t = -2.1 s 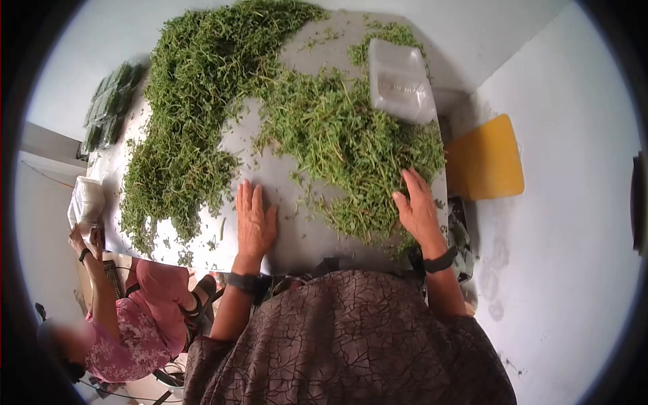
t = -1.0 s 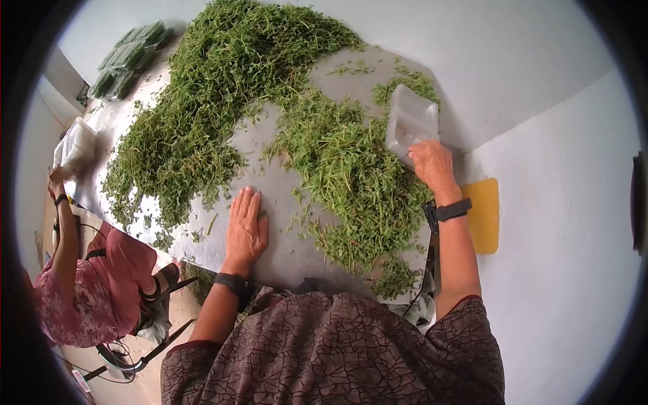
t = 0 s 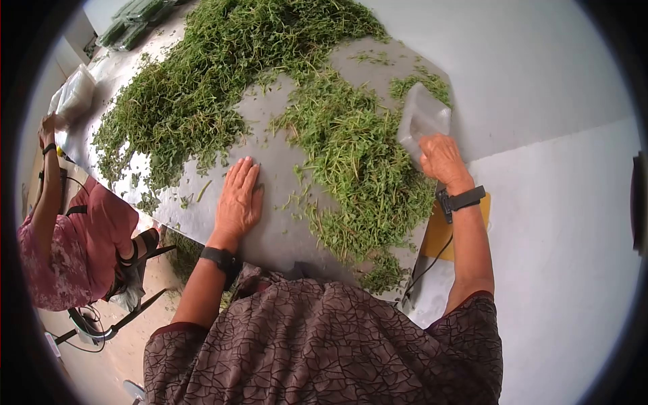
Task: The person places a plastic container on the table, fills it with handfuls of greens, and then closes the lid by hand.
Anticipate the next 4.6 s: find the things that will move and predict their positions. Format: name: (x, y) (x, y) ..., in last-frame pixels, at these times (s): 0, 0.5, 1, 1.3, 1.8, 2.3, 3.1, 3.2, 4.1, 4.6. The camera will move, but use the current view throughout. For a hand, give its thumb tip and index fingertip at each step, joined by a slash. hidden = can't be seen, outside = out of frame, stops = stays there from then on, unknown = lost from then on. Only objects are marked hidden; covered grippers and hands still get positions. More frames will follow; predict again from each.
clear plastic clamshell container: (425, 122) (424, 122) (422, 122) (421, 120) (423, 122) (423, 122) (449, 87) (438, 72) (261, 183) (258, 184)
right hand: (428, 155)/(429, 152) (431, 152)/(428, 148) (433, 143)/(434, 141) (429, 143)/(428, 139) (426, 150)/(425, 143) (429, 145)/(425, 142) (471, 130)/(473, 121) (466, 140)/(468, 127) (326, 231)/(324, 209) (331, 237)/(329, 221)

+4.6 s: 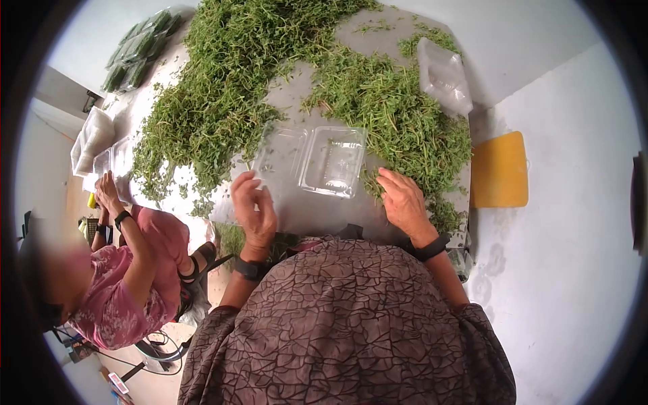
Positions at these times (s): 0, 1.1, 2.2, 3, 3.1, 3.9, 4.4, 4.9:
clear plastic clamshell container: (308, 158) (311, 151) (286, 159) (283, 161) (283, 160) (282, 163) (286, 162) (292, 160)
small sprigs of greens: hidden hidden hidden (417, 98) (430, 91) (303, 159) stops
left hand: (264, 192)/(257, 181) (317, 199)/(326, 179) (309, 199)/(319, 185) (310, 200)/(317, 183) (309, 199)/(317, 183) (311, 200)/(317, 180) (317, 203)/(317, 191) (313, 200)/(314, 185)
right hand: (386, 193)/(381, 177) (387, 193)/(379, 178) (387, 186)/(380, 175) (413, 102)/(418, 100) (425, 94)/(426, 95) (354, 135)/(348, 134) (412, 162)/(408, 160) (423, 156)/(428, 156)

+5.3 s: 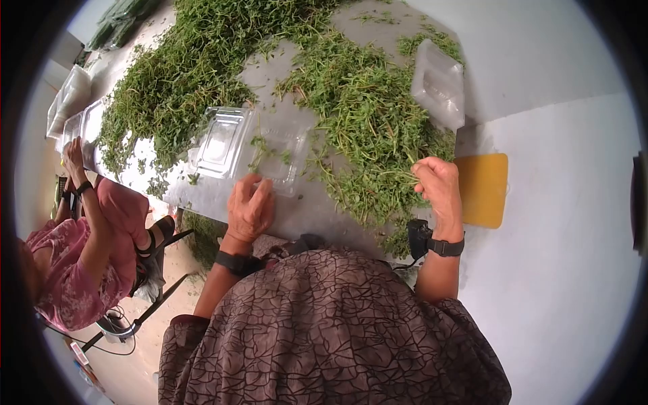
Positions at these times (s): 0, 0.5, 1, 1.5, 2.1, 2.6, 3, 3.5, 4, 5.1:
long-stemmed leafy sprig: (401, 173) (423, 147) (332, 151) (271, 159) (271, 159) (263, 153) (262, 151) (268, 158) (269, 163) (275, 159)
left hand: (268, 195)/(270, 181) (265, 195)/(270, 178) (261, 195)/(271, 177) (264, 192)/(264, 178) (265, 192)/(261, 180) (264, 194)/(264, 176) (265, 194)/(265, 176) (266, 196)/(265, 176) (269, 194)/(264, 175) (260, 193)/(250, 174)
right hand: (416, 166)/(412, 172) (449, 168)/(441, 166) (354, 165)/(347, 171) (296, 179)/(295, 161) (281, 198)/(272, 180) (288, 179)/(283, 181) (287, 170)/(279, 171) (276, 155)/(272, 153) (297, 182)/(288, 166) (312, 157)/(301, 155)

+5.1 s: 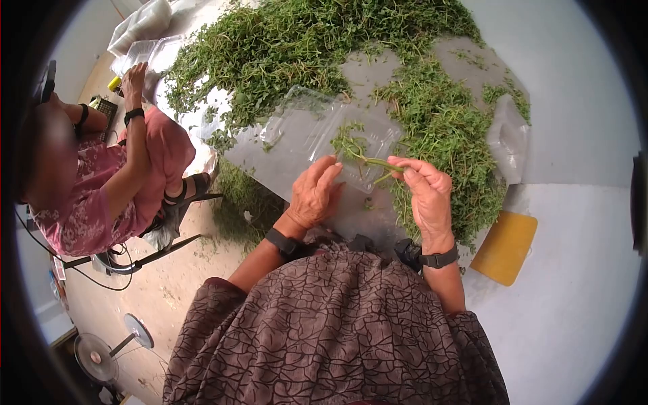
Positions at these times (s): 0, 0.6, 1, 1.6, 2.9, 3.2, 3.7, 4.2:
long-stemmed leafy sprig: (367, 159) (368, 166) (379, 203) (371, 215) (403, 237) (329, 193) (373, 161) (373, 161)
left hand: (334, 184)/(339, 164) (333, 184)/(343, 174) (355, 202)/(382, 186) (353, 229)/(370, 221) (383, 272)/(398, 273) (367, 132)/(385, 149) (350, 115)/(355, 106) (338, 136)/(345, 125)
right hand: (405, 170)/(395, 165) (421, 181)/(408, 175) (416, 196)/(405, 194) (381, 233)/(381, 217) (416, 256)/(410, 263) (449, 226)/(428, 224) (454, 230)/(441, 226) (455, 277)/(449, 275)

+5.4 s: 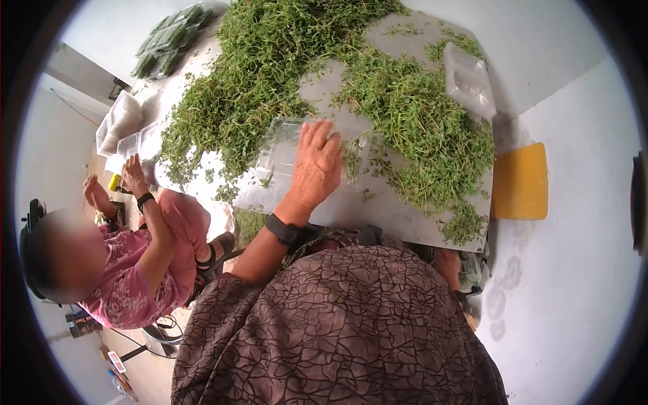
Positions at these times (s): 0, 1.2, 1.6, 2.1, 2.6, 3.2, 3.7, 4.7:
clear plastic clamshell container: (307, 150) (318, 151) (324, 151) (328, 151) (326, 150) (325, 152) (325, 150) (331, 152)
small clump of leaf scraps: (462, 224) (462, 224) (462, 224) (462, 224) (462, 224) (455, 231) (430, 259) hidden
left hand: (342, 155)/(343, 139) (356, 167)/(353, 152) (354, 163)/(352, 147) (332, 190)/(342, 177) (334, 194)/(344, 176) (336, 196)/(344, 175) (338, 198)/(345, 177) (338, 204)/(338, 184)
right hand: (437, 250)/(439, 251) (428, 263)/(424, 259) (437, 261)/(437, 262) (495, 248)/(495, 247) (477, 214)/(481, 202) (445, 227)/(450, 213) (438, 262)/(442, 252) (440, 132)/(448, 112)

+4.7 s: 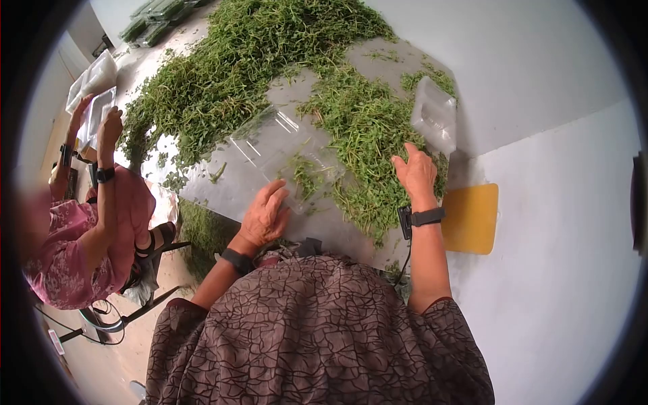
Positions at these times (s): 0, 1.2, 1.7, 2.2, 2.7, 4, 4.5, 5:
small handful of greens: (404, 148) (404, 148) (404, 148) (404, 148) (301, 170) (303, 180) stops
left hand: (283, 212)/(286, 192) (286, 212)/(287, 191) (283, 211)/(286, 189) (281, 210)/(283, 190) (292, 190)/(285, 183) (289, 213)/(293, 191) stops
right hand: (396, 158)/(409, 141) (342, 185)/(343, 175) (336, 198)/(333, 185) (304, 204)/(296, 194) (302, 208)/(299, 198) (316, 177)/(316, 156) (313, 175)/(311, 152) (323, 169)/(321, 151)

